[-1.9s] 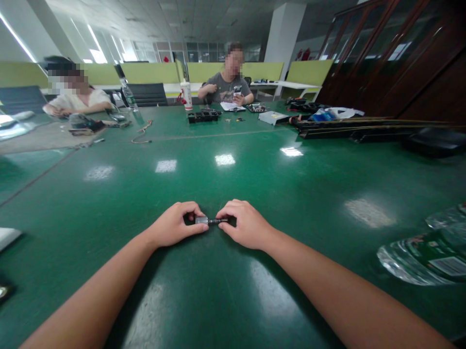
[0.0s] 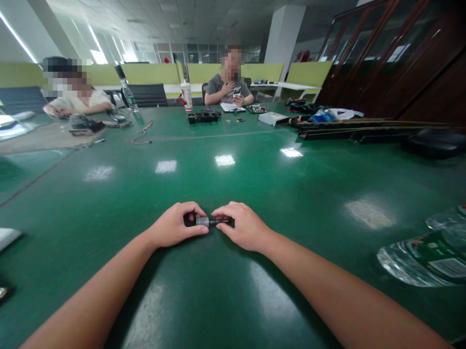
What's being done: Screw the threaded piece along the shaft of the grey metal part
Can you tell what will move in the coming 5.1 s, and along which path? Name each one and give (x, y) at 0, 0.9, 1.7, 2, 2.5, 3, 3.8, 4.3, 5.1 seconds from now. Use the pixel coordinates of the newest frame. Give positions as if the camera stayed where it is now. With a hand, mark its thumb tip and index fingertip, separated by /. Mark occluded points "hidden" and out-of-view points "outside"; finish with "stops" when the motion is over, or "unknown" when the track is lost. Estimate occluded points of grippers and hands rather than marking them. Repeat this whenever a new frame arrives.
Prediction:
black threaded piece: (224, 220) (222, 222) (223, 222) (224, 221) (228, 218) (242, 207) (226, 217) (222, 221) (221, 223)
right hand: (218, 226)/(211, 219) (216, 229)/(212, 224) (218, 226)/(215, 223) (218, 226)/(216, 223) (222, 221)/(220, 219) (235, 212)/(233, 210) (222, 224)/(214, 217) (218, 226)/(211, 219) (216, 229)/(211, 224)

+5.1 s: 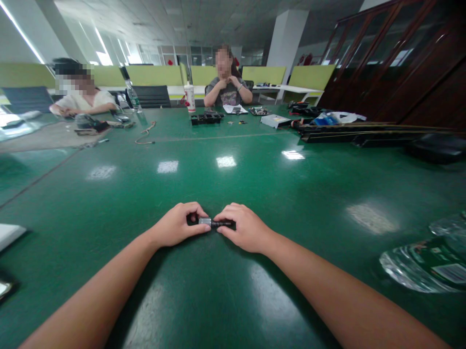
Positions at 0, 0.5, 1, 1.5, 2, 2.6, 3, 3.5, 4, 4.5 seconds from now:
black threaded piece: (224, 224) (225, 224) (228, 221) (232, 219) (240, 212) (227, 221) (226, 221) (224, 223) (225, 223) (229, 220)
right hand: (219, 230)/(214, 225) (219, 229)/(218, 224) (222, 225)/(221, 223) (224, 223)/(223, 221) (234, 215)/(231, 213) (222, 227)/(213, 217) (221, 225)/(216, 222) (217, 228)/(213, 224) (219, 228)/(217, 224) (222, 225)/(220, 223)

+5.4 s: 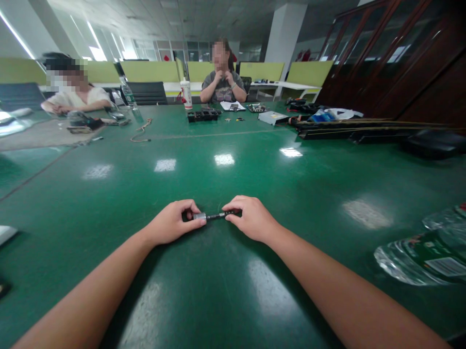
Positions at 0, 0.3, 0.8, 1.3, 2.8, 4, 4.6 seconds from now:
black threaded piece: (232, 212) (236, 211) (228, 215) (221, 220) (224, 219) (237, 210) (224, 219)
right hand: (228, 216)/(222, 212) (229, 216)/(224, 213) (222, 220)/(214, 218) (214, 225)/(210, 220) (217, 224)/(214, 221) (230, 215)/(228, 213) (220, 224)/(211, 215)

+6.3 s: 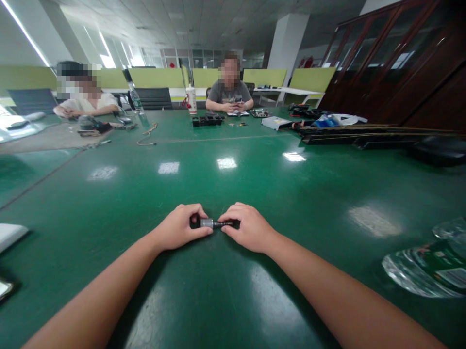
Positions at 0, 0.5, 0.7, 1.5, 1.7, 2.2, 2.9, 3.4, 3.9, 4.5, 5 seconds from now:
black threaded piece: (229, 223) (229, 223) (231, 223) (238, 218) (243, 213) (236, 219) (230, 222) (226, 225) (227, 224) (231, 223) (234, 222)
right hand: (223, 229)/(218, 225) (223, 228)/(221, 225) (224, 227)/(223, 225) (232, 222)/(229, 221) (237, 218)/(234, 216) (230, 224)/(223, 216) (224, 226)/(217, 218) (220, 229)/(213, 224) (221, 228)/(216, 225) (225, 228)/(220, 225) (227, 227)/(226, 223)

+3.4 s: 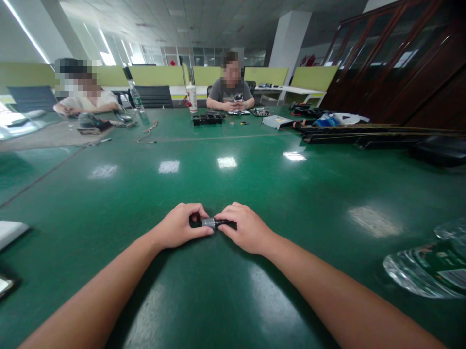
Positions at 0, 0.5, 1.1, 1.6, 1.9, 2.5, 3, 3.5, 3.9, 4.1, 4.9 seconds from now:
black threaded piece: (226, 223) (227, 222) (231, 222) (235, 220) (238, 216) (235, 217) (230, 220) (226, 223) (227, 222) stops
right hand: (220, 227)/(214, 222) (221, 226)/(216, 223) (225, 226)/(220, 223) (227, 225)/(226, 222) (230, 221)/(230, 219) (229, 222)/(223, 218) (224, 225)/(217, 218) (220, 229)/(214, 223) (221, 227)/(216, 223) (223, 227)/(217, 224) (224, 227)/(220, 224)

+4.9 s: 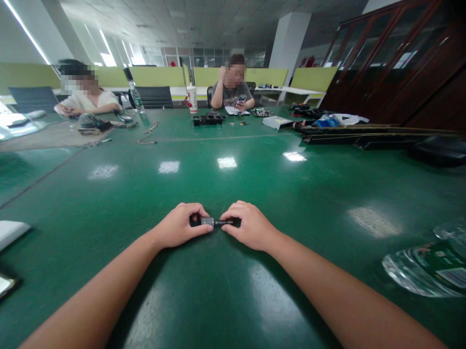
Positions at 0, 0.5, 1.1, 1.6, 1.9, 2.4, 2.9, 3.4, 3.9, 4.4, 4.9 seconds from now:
black threaded piece: (230, 222) (233, 220) (237, 219) (241, 216) (242, 216) (228, 223) (228, 223) (226, 224) (228, 224) (229, 223) (233, 222)
right hand: (224, 227)/(220, 224) (227, 225)/(223, 223) (229, 224)/(226, 222) (234, 222)/(231, 219) (236, 222)/(233, 219) (223, 229)/(216, 224) (223, 228)/(217, 224) (221, 229)/(215, 225) (224, 228)/(219, 226) (223, 230)/(220, 226) (225, 227)/(223, 225)

